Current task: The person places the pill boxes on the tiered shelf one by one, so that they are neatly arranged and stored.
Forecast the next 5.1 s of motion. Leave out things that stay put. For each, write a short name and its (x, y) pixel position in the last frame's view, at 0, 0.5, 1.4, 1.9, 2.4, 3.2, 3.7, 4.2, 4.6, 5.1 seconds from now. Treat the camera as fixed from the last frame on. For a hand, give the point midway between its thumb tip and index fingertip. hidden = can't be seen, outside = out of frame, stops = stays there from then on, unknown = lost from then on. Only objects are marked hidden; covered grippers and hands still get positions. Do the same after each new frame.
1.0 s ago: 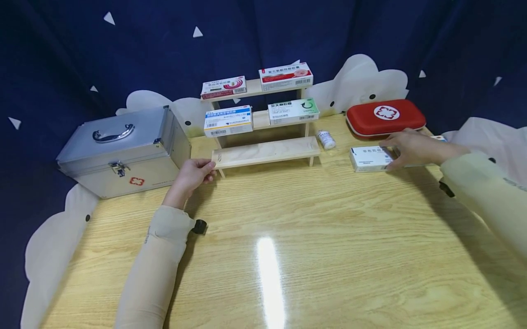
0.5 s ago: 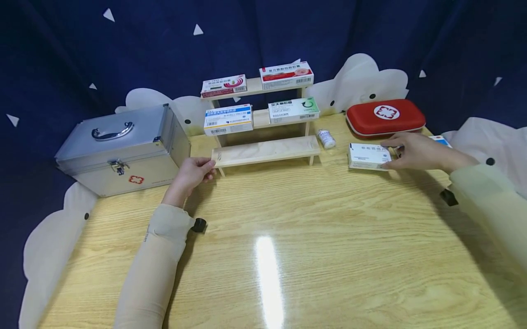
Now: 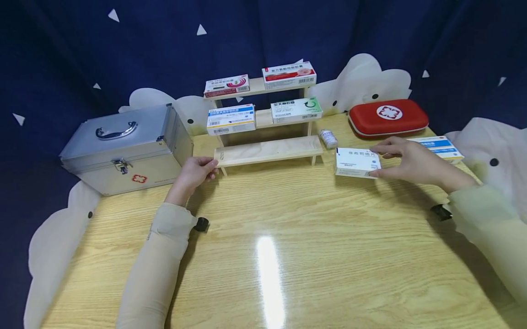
small white pill box: (357, 164) (317, 177) (263, 175) (245, 158) (239, 154) (235, 152) stops
right hand: (372, 163) (332, 175) (276, 172) (258, 155) (252, 150) (247, 147) (249, 148) (290, 153) (365, 154) (435, 160)

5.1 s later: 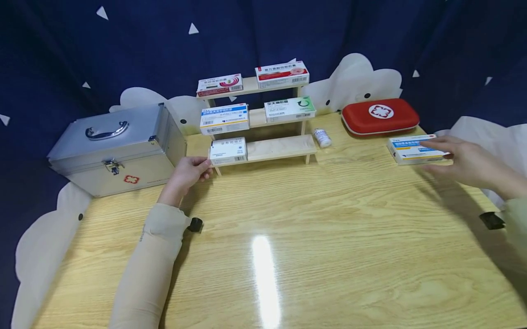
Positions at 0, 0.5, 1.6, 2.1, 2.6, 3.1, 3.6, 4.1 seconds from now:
blue, white and yellow pill box: (420, 150) (418, 149) (413, 151) (409, 155) (396, 163) (352, 170) (307, 154) (289, 148)
right hand: (425, 158) (436, 150) (432, 149) (425, 157) (409, 165) (366, 169) (320, 154) (302, 148)

